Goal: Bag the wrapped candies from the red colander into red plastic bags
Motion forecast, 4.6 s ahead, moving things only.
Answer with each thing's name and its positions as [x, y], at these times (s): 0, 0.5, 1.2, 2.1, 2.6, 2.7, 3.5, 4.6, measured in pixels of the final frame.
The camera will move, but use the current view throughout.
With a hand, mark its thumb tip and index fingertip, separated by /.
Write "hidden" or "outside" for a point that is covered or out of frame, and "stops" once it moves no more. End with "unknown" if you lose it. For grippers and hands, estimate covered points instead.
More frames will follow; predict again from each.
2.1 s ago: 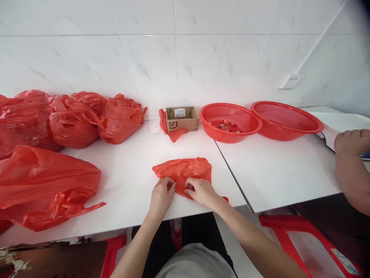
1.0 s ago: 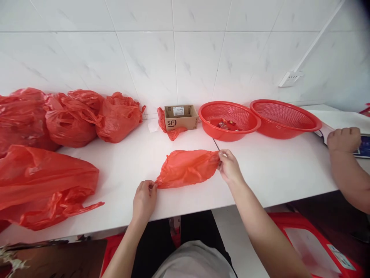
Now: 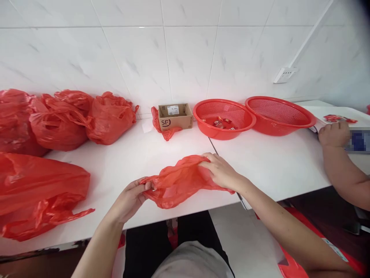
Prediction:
small red plastic bag: [179, 181] [182, 178] [186, 178] [197, 203] [190, 192] [190, 187] [182, 188] [182, 183]
red plastic colander: [224, 119] [224, 119] [224, 119] [218, 134] stops
bunch of dark red wrapped candies: [219, 124] [219, 124] [219, 124] [219, 124] [212, 129] [209, 132] [180, 188] [177, 173]
left hand: [149, 185]/[147, 190] [168, 189]/[164, 176] [156, 188]/[160, 184] [161, 186]/[163, 179] [158, 184]/[156, 176] [160, 182]/[156, 174] [162, 183]/[158, 170] [157, 194]/[153, 177]
right hand: [213, 170]/[198, 169] [203, 164]/[195, 157] [223, 175]/[210, 166] [210, 135]/[207, 128] unknown

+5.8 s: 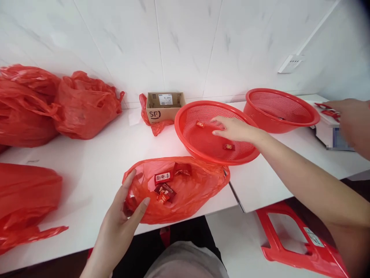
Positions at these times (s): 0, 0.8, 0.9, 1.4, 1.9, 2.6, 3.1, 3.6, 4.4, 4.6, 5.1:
small red plastic bag: [173, 190] [172, 190] [173, 190] [169, 194] [173, 192] [170, 195] [171, 191] [154, 192] [130, 196] [132, 193] [113, 208]
red plastic colander: [219, 133] [219, 133] [219, 133] [219, 133] [219, 133] [219, 132] [223, 125] hidden hidden hidden hidden
red and gold wrapped candies: [229, 146] [225, 137] [224, 137] [171, 175] [168, 174] [168, 174] [168, 174] hidden hidden hidden hidden
small red and gold wrapped candy: [200, 124] [200, 124] [200, 124] [200, 124] [198, 127] [171, 208] [171, 208] hidden hidden hidden hidden
left hand: [148, 194]/[133, 171] [147, 195]/[130, 174] [147, 195]/[129, 174] [149, 196]/[132, 173] [145, 197]/[129, 175] [142, 197]/[126, 175] [138, 200]/[116, 178] [74, 181]/[74, 185] [56, 143]/[59, 155] [66, 151]/[66, 164] unknown
right hand: [213, 136]/[209, 124] [228, 143]/[222, 138] [227, 144]/[222, 141] [172, 185]/[169, 177] [200, 133]/[197, 129] [217, 170]/[208, 160] [219, 156]/[213, 149] [229, 156]/[229, 151] [203, 129]/[196, 118] [200, 125]/[193, 112] [158, 88]/[144, 60]

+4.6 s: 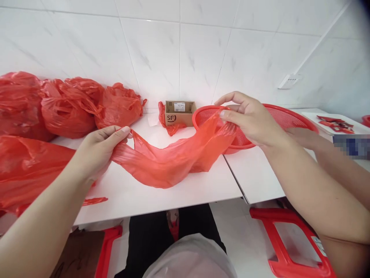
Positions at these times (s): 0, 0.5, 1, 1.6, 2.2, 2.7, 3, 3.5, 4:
small red plastic bag: [171, 161] [172, 155] [162, 165] [162, 154] [164, 160] [169, 172] [171, 173] [164, 164] [160, 169]
left hand: [131, 131]/[128, 140] [139, 99]/[146, 92] [167, 112]/[153, 130] [152, 137]/[161, 133] [146, 172]/[150, 175] [167, 148]/[171, 152] [167, 149]/[165, 162] [166, 161]/[164, 160] [163, 159]/[157, 155]
right hand: [217, 119]/[213, 111] [202, 95]/[199, 83] [164, 117]/[161, 109] [162, 123]/[153, 122] [177, 129]/[179, 133] [158, 135]/[162, 141] [165, 139]/[167, 138] [172, 157]/[167, 150] [166, 163]/[167, 153]

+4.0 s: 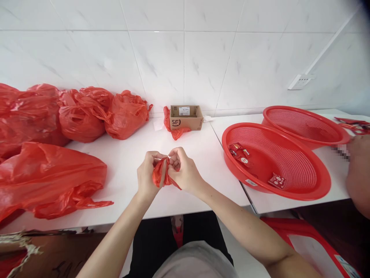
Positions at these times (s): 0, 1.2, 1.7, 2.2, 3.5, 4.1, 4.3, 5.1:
small red plastic bag: [164, 173] hidden hidden outside hidden hidden hidden hidden
small red plastic bag: hidden hidden hidden hidden [145, 167] [167, 165] [169, 172] [172, 173]
large loose red plastic bag: [51, 179] [51, 179] [51, 179] [51, 179] [72, 160] [63, 154] stops
right hand: [170, 167]/[170, 158] [112, 192]/[111, 202] [162, 195]/[164, 198] [164, 199]/[164, 201] [149, 170]/[145, 168] [191, 161]/[189, 157] [201, 158]/[199, 156] [184, 177]/[179, 169]

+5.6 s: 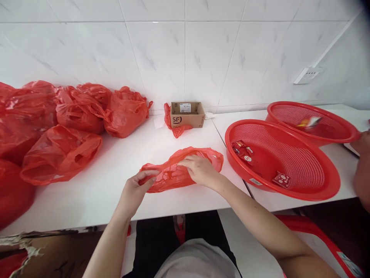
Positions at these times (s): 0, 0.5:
small red plastic bag: [180, 170] [181, 180]
left hand: [158, 176]/[157, 172] [160, 181]/[153, 160]
right hand: [189, 169]/[174, 166] [214, 173]/[205, 156]

